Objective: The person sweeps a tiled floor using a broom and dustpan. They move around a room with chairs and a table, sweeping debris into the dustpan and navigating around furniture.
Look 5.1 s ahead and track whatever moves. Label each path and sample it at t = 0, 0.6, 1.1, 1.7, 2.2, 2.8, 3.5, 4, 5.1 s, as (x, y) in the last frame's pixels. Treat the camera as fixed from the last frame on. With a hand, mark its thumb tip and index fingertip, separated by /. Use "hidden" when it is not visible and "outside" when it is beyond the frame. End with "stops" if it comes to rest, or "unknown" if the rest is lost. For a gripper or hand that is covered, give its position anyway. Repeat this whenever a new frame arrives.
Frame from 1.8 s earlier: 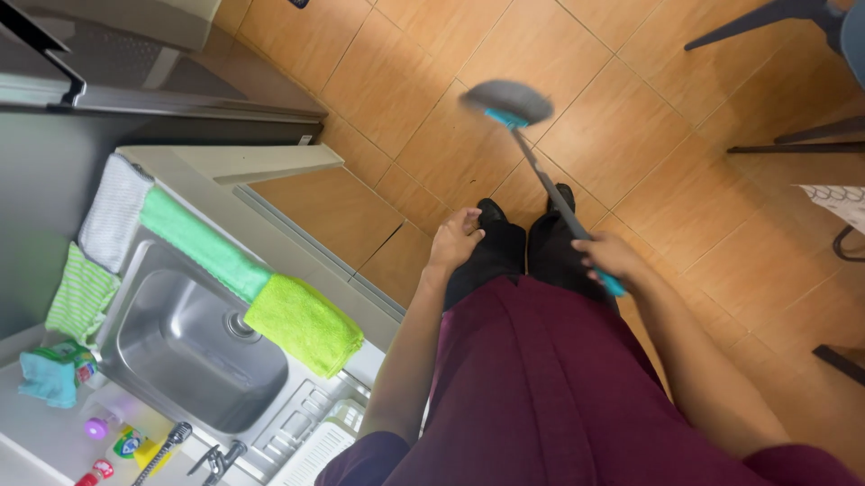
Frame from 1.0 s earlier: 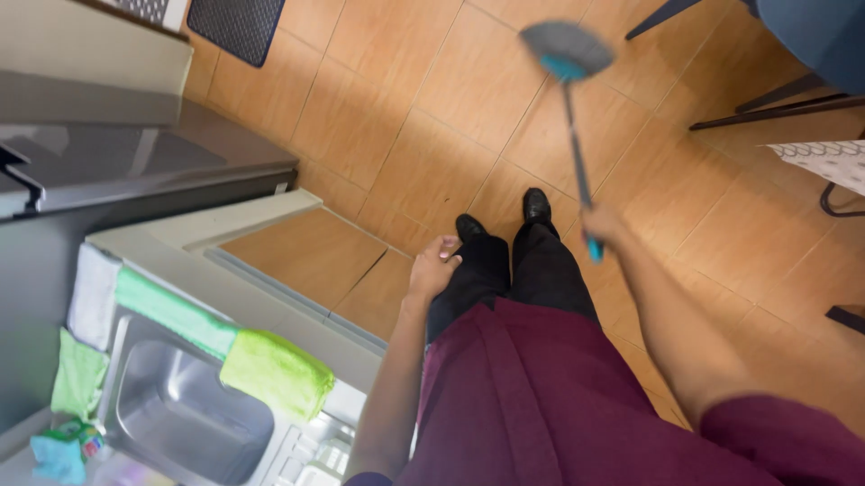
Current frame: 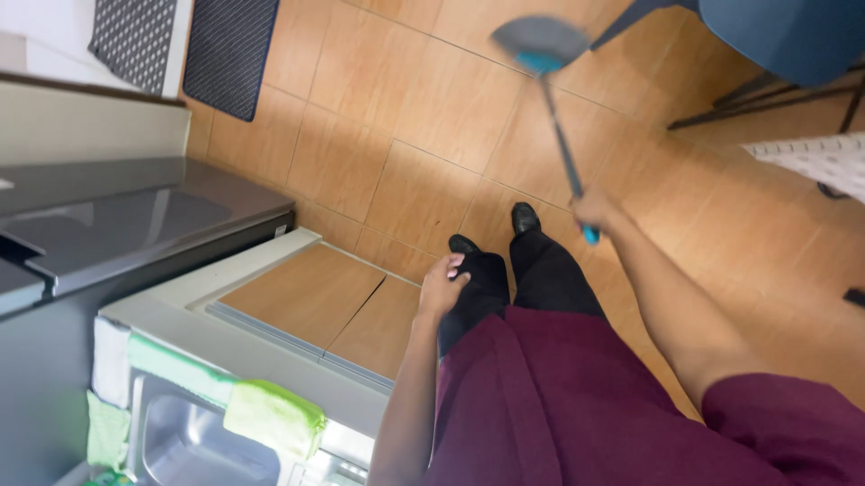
gray and teal broom: (557, 126) (724, 203) (682, 159) (759, 131) (624, 203) (620, 226) (618, 290) (665, 267) (604, 61)
left hand: (466, 273)/(459, 256) (628, 230)/(626, 214) (582, 232)/(580, 219) (593, 238)/(592, 225) (579, 239)/(579, 226) (498, 263)/(501, 250) (503, 276)/(509, 264) (527, 286)/(530, 273) (472, 258)/(472, 252)
right hand: (573, 201)/(574, 209) (733, 296)/(727, 291) (667, 235)/(658, 242) (739, 182)/(738, 189) (624, 287)/(618, 293) (587, 313)/(593, 314) (624, 404)/(627, 391) (594, 324)/(591, 325) (594, 132)/(602, 132)

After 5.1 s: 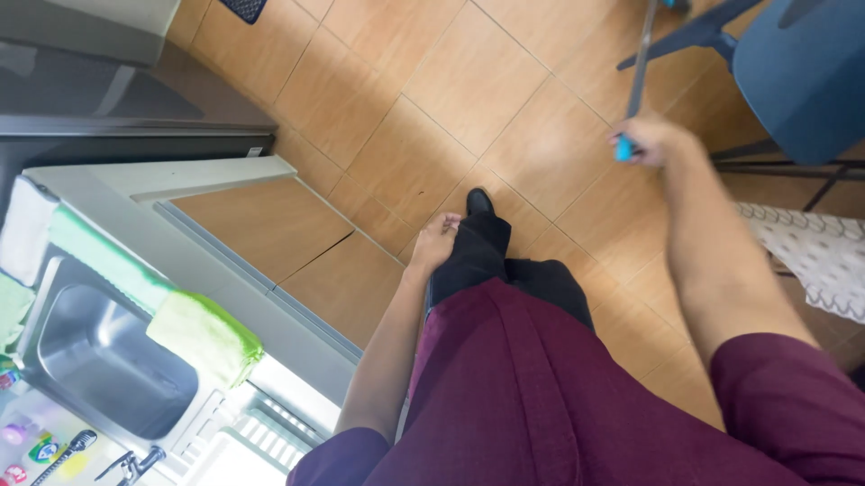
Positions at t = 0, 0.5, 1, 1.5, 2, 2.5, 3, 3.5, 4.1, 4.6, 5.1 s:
gray and teal broom: (641, 65) (503, 118) outside (564, 25) outside (466, 90) (523, 112) (524, 229) (499, 396) (489, 328) (485, 163)
left hand: (455, 223)/(456, 218) (489, 166)/(492, 160) (597, 76)/(599, 67) (549, 65)/(552, 54) (501, 94)/(505, 84) (450, 118)/(455, 110) (503, 194)/(504, 181) (512, 284)/(511, 273) (554, 362)/(519, 342) (521, 301)/(499, 296) (544, 256)/(524, 251)
right hand: (608, 134)/(616, 135) (533, 179)/(541, 175) outside (575, 103)/(579, 104) outside (480, 168)/(486, 169) (611, 148)/(597, 117) (552, 267)/(560, 265) (588, 425)/(576, 414) (532, 300)/(533, 295) (570, 85)/(550, 92)

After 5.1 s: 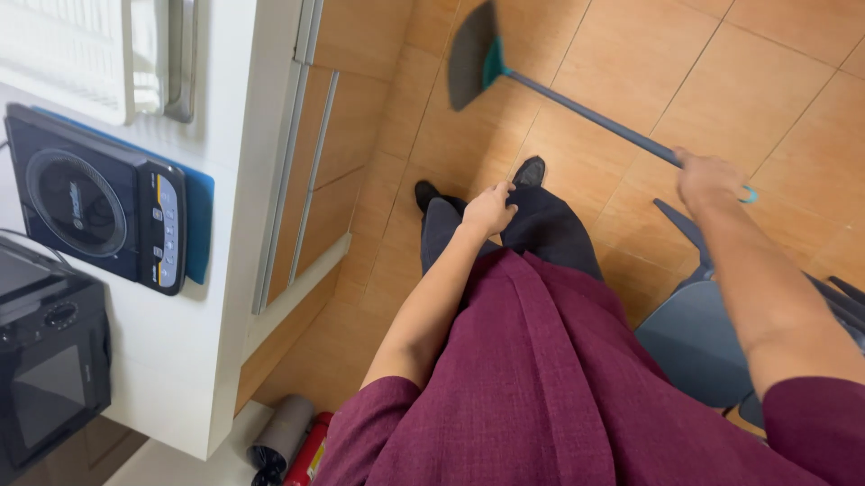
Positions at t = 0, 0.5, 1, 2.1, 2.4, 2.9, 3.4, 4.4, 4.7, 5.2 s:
gray and teal broom: (584, 111) (709, 83) outside (636, 79) (782, 116) outside (718, 8) (778, 11) outside outside
left hand: (515, 208)/(511, 187) (545, 164)/(546, 140) (506, 90)/(504, 73) (556, 83)/(560, 68) (604, 96)/(611, 83) (647, 64)/(650, 51) outside outside outside outside
right hand: (693, 166)/(677, 149) (859, 164)/(842, 141) (593, 58)/(596, 41) (701, 145)/(705, 150) (864, 207)/outside outside (760, 102)/(779, 127) (762, 117)/(756, 146) (857, 231)/(833, 267) (849, 17)/(819, 47)

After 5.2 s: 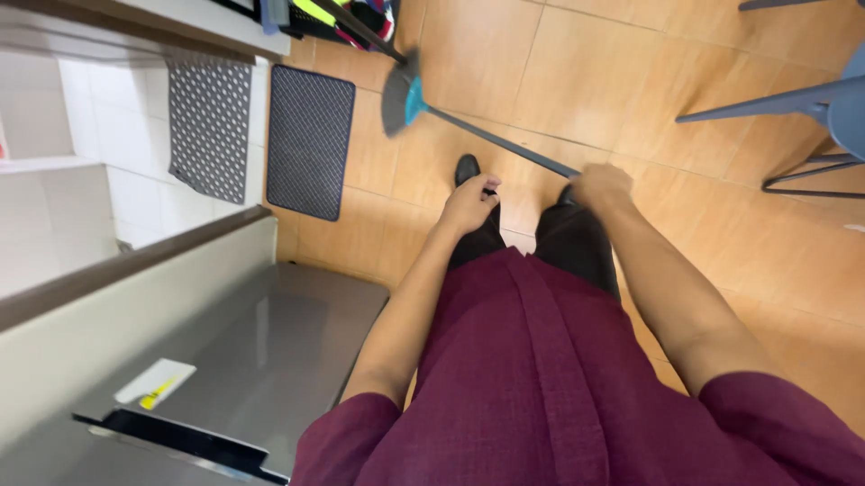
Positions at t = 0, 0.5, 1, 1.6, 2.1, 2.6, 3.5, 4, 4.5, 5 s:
gray and teal broom: (487, 135) (563, 152) (542, 193) (483, 280) (555, 257) (498, 250) (510, 231) (457, 208) (582, 229) (576, 238)
left hand: (497, 198)/(497, 182) (467, 168)/(471, 157) (463, 227)/(464, 215) (489, 306)/(492, 294) (440, 320)/(442, 308) (396, 297)/(397, 284) (358, 274)/(360, 262) (440, 283)/(441, 268) (501, 286)/(503, 273) (511, 275)/(515, 260)
right hand: (575, 181)/(592, 182) (661, 230)/(681, 245) (587, 265)/(596, 287) (558, 330)/(568, 327) (643, 304)/(657, 299) (567, 287)/(587, 292) (584, 266)/(609, 272) (534, 254)/(561, 259) (668, 305)/(685, 329) (600, 321)/(595, 335)

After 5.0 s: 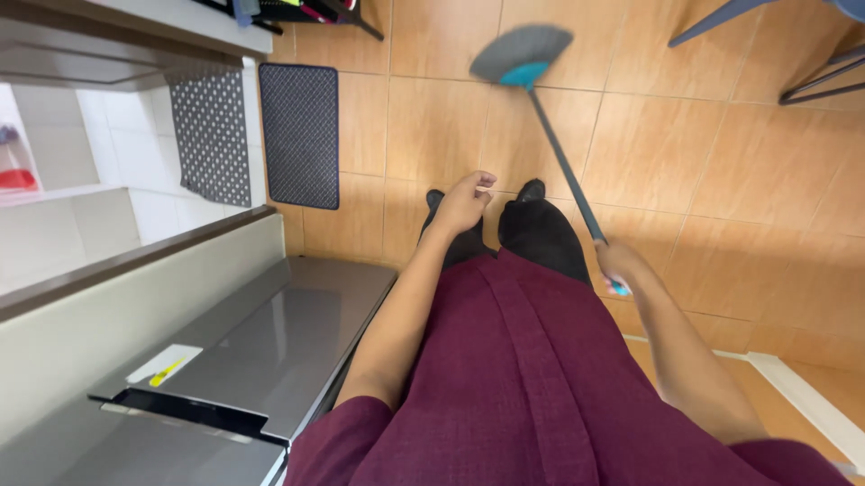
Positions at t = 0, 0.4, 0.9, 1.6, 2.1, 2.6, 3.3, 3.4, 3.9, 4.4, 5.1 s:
gray and teal broom: (558, 153) (565, 82) (512, 152) (485, 184) (542, 221) (469, 132) (563, 22) (534, 58) (453, 147) (501, 236) (429, 141)
left hand: (489, 194)/(492, 179) (499, 155)/(502, 142) (440, 99)/(449, 92) (390, 170)/(400, 163) (411, 168)/(422, 166) (424, 47)/(437, 46) (389, 39)/(401, 34) (402, 56)/(412, 53) (422, 173)/(431, 171) (392, 175)/(402, 169) (371, 168)/(382, 161)
right hand: (596, 238)/(594, 256) (609, 178)/(611, 189) (507, 246)/(510, 240) (449, 250)/(457, 250) (503, 268)/(502, 267) (402, 203)/(401, 205) (523, 90)/(512, 110) (478, 144)/(466, 164) (422, 249)/(429, 256) (502, 327)/(518, 337) (450, 224)/(456, 229)

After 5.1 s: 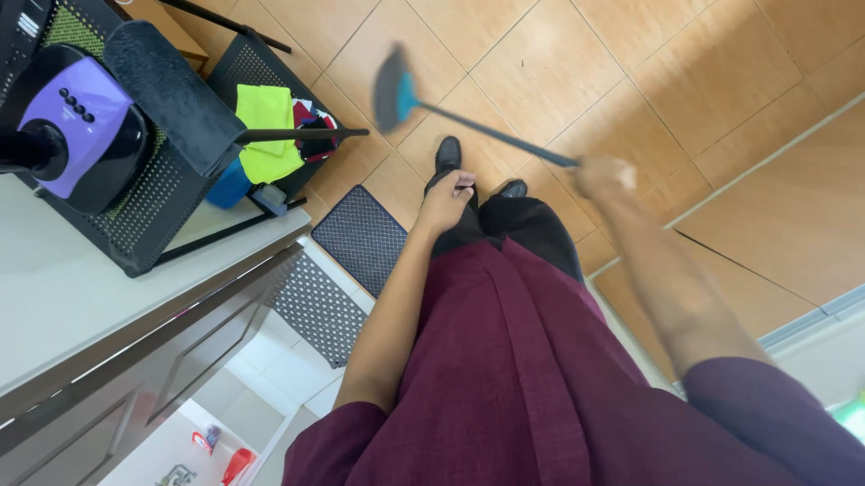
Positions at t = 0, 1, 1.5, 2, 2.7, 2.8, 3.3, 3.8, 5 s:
gray and teal broom: (487, 131) outside (570, 91) (458, 13) (516, 52) (490, 56) (617, 127) outside outside
left hand: (470, 190)/(472, 177) (370, 71)/(374, 60) (396, 20)/(402, 10) (465, 72)/(471, 62) (496, 105)/(503, 94) (496, 105)/(503, 95) (467, 98)/(473, 87) (440, 28)/(447, 19) outside
right hand: (570, 170)/(577, 170) (393, 17)/(413, 27) (653, 164)/(694, 181) (525, 99)/(541, 110) (600, 117)/(618, 140) (561, 124)/(582, 140) (705, 190)/(732, 212) (519, 3)/(541, 29) outside

